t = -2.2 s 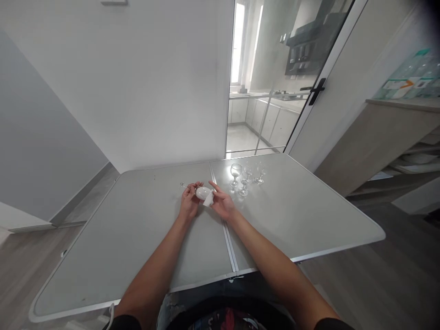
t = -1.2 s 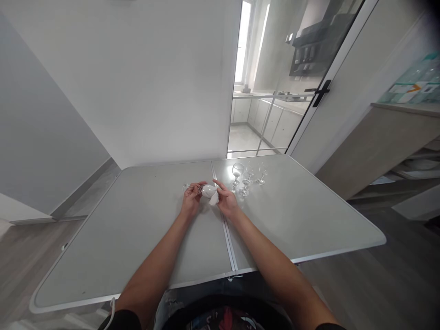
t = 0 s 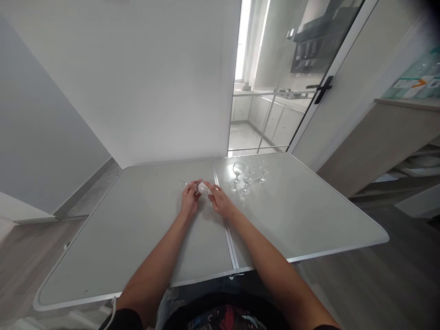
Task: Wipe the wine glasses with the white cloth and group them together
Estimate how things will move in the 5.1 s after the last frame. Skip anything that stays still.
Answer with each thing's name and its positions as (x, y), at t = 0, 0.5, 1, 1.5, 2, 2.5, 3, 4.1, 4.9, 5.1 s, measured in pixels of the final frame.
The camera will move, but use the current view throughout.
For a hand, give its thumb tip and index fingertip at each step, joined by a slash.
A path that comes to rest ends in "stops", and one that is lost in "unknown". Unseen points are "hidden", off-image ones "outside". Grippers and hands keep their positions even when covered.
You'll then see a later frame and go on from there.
white cloth: (204, 189) (214, 186) (210, 191) (222, 178) (211, 183) (212, 193) (212, 179) (212, 182) (210, 184) (211, 178)
left hand: (194, 183)/(197, 183) (200, 185)/(202, 183) (199, 186)/(200, 183) (193, 184)/(194, 183) (203, 190)/(203, 190) (194, 184)/(194, 184) (204, 188)/(202, 186) (201, 187)/(200, 186) (190, 183)/(191, 184) (193, 184)/(194, 183)
right hand: (209, 197)/(204, 182) (218, 186)/(219, 174) (218, 187)/(215, 176) (229, 182)/(231, 172) (219, 186)/(214, 185) (219, 184)/(218, 188) (211, 191)/(207, 188) (212, 191)/(205, 190) (212, 190)/(208, 183) (214, 191)/(206, 183)

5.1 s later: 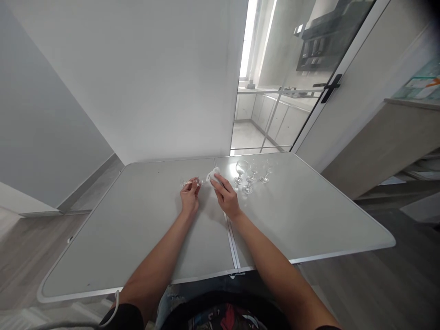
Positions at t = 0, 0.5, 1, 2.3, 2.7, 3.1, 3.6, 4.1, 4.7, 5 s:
white cloth: (214, 176) (212, 195) (214, 179) (219, 186) (226, 182) (222, 184) (224, 185) (223, 186) (226, 185) (228, 185)
clear wine glass: (201, 182) (205, 185) (203, 182) (214, 182) (213, 180) (214, 185) (216, 188) (216, 189) (217, 190) (220, 190)
left hand: (196, 181)/(196, 181) (202, 184)/(201, 185) (199, 183)/(198, 182) (209, 185)/(212, 178) (212, 187)/(210, 179) (213, 188)/(217, 187) (217, 192)/(221, 188) (222, 199)/(218, 183) (224, 199)/(216, 186) (218, 192)/(223, 190)
right hand: (216, 190)/(209, 181) (223, 179)/(214, 183) (217, 188)/(213, 175) (218, 182)/(216, 176) (237, 177)/(232, 174) (226, 179)/(223, 176) (228, 179)/(222, 179) (229, 178)/(228, 177) stops

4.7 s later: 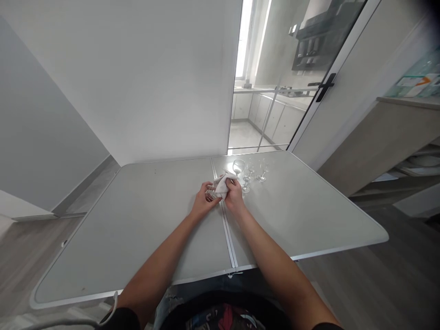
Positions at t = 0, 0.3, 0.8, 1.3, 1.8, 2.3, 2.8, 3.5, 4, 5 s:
white cloth: (223, 185) (225, 185) (226, 185) (224, 187) (223, 185) (221, 186) (220, 190) (215, 194) stops
clear wine glass: (214, 190) (217, 190) (218, 190) (216, 190) (215, 190) (210, 184) (205, 182) (195, 183) stops
left hand: (221, 198)/(213, 186) (215, 192)/(220, 190) (217, 195)/(220, 189) (218, 197)/(220, 191) (218, 196)/(217, 185) (209, 188)/(204, 179) (193, 181)/(195, 177) (193, 182)/(188, 178) stops
right hand: (226, 178)/(226, 177) (228, 177)/(224, 176) (228, 177)/(223, 177) (226, 178)/(221, 178) (227, 177)/(222, 177) (225, 178)/(225, 177) (224, 180)/(228, 176) (214, 185)/(215, 182) stops

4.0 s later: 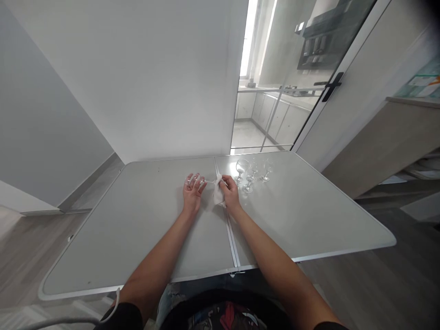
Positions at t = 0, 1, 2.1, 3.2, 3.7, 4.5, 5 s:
white cloth: (219, 193) (218, 194) (225, 200) (240, 188) (274, 194) (271, 197) (233, 200)
clear wine glass: (200, 182) (199, 182) (200, 184) (241, 172) (268, 177) (265, 177) (262, 178)
left hand: (198, 181)/(192, 175) (197, 181)/(191, 175) (196, 181)/(191, 173) (207, 184)/(210, 188) (214, 188)/(214, 196) (213, 188)/(214, 196) (213, 187)/(217, 187)
right hand: (220, 182)/(220, 179) (219, 182)/(218, 180) (220, 185)/(221, 191) (239, 173)/(236, 173) (270, 181)/(271, 182) (263, 186)/(265, 186) (228, 186)/(230, 192)

